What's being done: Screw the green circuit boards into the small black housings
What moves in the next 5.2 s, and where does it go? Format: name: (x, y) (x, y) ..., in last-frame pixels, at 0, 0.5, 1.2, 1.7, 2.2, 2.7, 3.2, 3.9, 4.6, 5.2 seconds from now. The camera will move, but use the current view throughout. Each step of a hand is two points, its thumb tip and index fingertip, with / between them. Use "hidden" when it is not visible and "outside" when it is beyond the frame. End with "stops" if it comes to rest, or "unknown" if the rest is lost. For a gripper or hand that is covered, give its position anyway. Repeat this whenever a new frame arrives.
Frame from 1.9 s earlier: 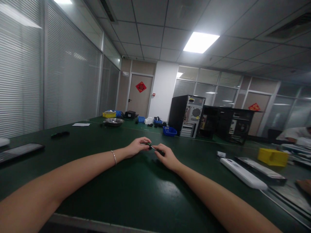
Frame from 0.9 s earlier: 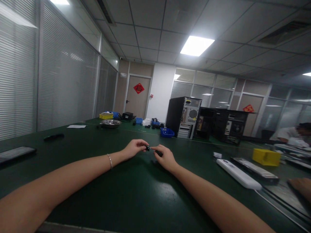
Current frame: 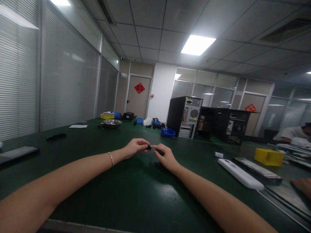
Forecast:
small black housing with circuit board: (149, 148) (147, 151) (145, 156) (146, 152) (150, 154) (152, 153) (153, 152) (152, 149) (148, 148) (144, 148)
left hand: (148, 146)/(150, 145) (151, 160)/(152, 160) (147, 161)/(149, 157) (147, 152)/(150, 151) (151, 150)/(153, 151) (152, 148)/(153, 146) (153, 148)/(154, 145) (153, 146)/(155, 146) (113, 124)/(114, 124) (146, 149)/(147, 147)
right hand: (154, 151)/(152, 149) (154, 151)/(153, 147) (153, 160)/(151, 157) (152, 156)/(152, 155) (152, 151)/(151, 150) (153, 148)/(152, 148) (153, 147)/(152, 147) (153, 148)/(152, 148) (153, 149)/(152, 150) (153, 153)/(152, 149)

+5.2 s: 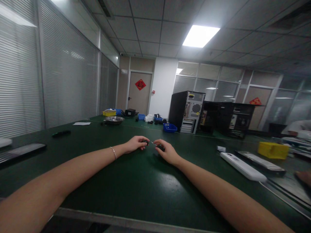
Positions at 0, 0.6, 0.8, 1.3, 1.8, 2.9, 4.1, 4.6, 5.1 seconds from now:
small black housing with circuit board: (146, 142) (147, 145) (147, 146) (147, 145) (148, 144) (151, 147) (151, 144) (147, 142) (148, 143)
left hand: (148, 143)/(150, 142) (148, 146)/(150, 146) (148, 147)/(150, 145) (149, 146)/(150, 145) (149, 145)/(151, 144) (153, 145)/(156, 144) (152, 145)/(153, 145) (149, 143)/(150, 142) (151, 145)/(151, 145)

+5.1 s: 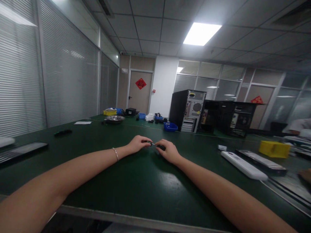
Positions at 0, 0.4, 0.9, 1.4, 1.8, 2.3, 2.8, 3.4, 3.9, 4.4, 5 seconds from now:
small black housing with circuit board: (148, 142) (150, 143) (149, 141) (151, 146) (154, 152) (146, 147) (146, 147) (151, 146) (152, 145) (153, 145) (147, 140)
left hand: (151, 144)/(152, 143) (152, 143)/(153, 142) (151, 142)/(153, 141) (156, 153)/(158, 154) (159, 161)/(155, 153) (149, 150)/(152, 147) (149, 150)/(152, 147) (153, 147)/(156, 144) (154, 146)/(157, 143) (155, 143)/(158, 141) (116, 120)/(116, 120)

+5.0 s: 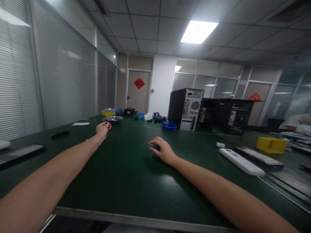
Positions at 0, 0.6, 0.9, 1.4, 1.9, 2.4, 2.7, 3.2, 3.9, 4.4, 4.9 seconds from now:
small black housing with circuit board: (145, 139) (140, 135) (144, 139) (147, 139) (148, 141) (149, 142) (150, 143) (149, 141) (146, 140) (146, 141) (146, 139)
left hand: (113, 120)/(113, 120) (142, 132)/(143, 133) (148, 137)/(149, 138) (150, 142)/(151, 140) (150, 143)/(152, 141) (151, 143)/(152, 142) (151, 144)/(152, 143) (151, 143)/(152, 141) stops

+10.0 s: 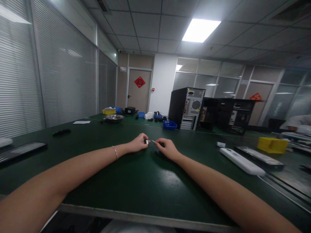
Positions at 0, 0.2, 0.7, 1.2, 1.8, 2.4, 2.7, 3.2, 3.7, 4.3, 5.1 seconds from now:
small black housing with circuit board: (146, 141) (147, 142) (148, 146) (147, 143) (150, 140) (149, 140) (148, 140) (154, 140) (153, 139) (155, 138) (146, 132)
left hand: (150, 142)/(152, 140) (150, 144)/(152, 141) (152, 149)/(154, 144) (150, 146)/(152, 144) (150, 140)/(152, 140) unknown
right hand: (155, 145)/(155, 144) (155, 145)/(155, 144) (156, 144)/(156, 143) (157, 149)/(156, 147) (158, 148)/(157, 146) (158, 152)/(156, 149) (157, 149)/(156, 148) (156, 140)/(155, 137) stops

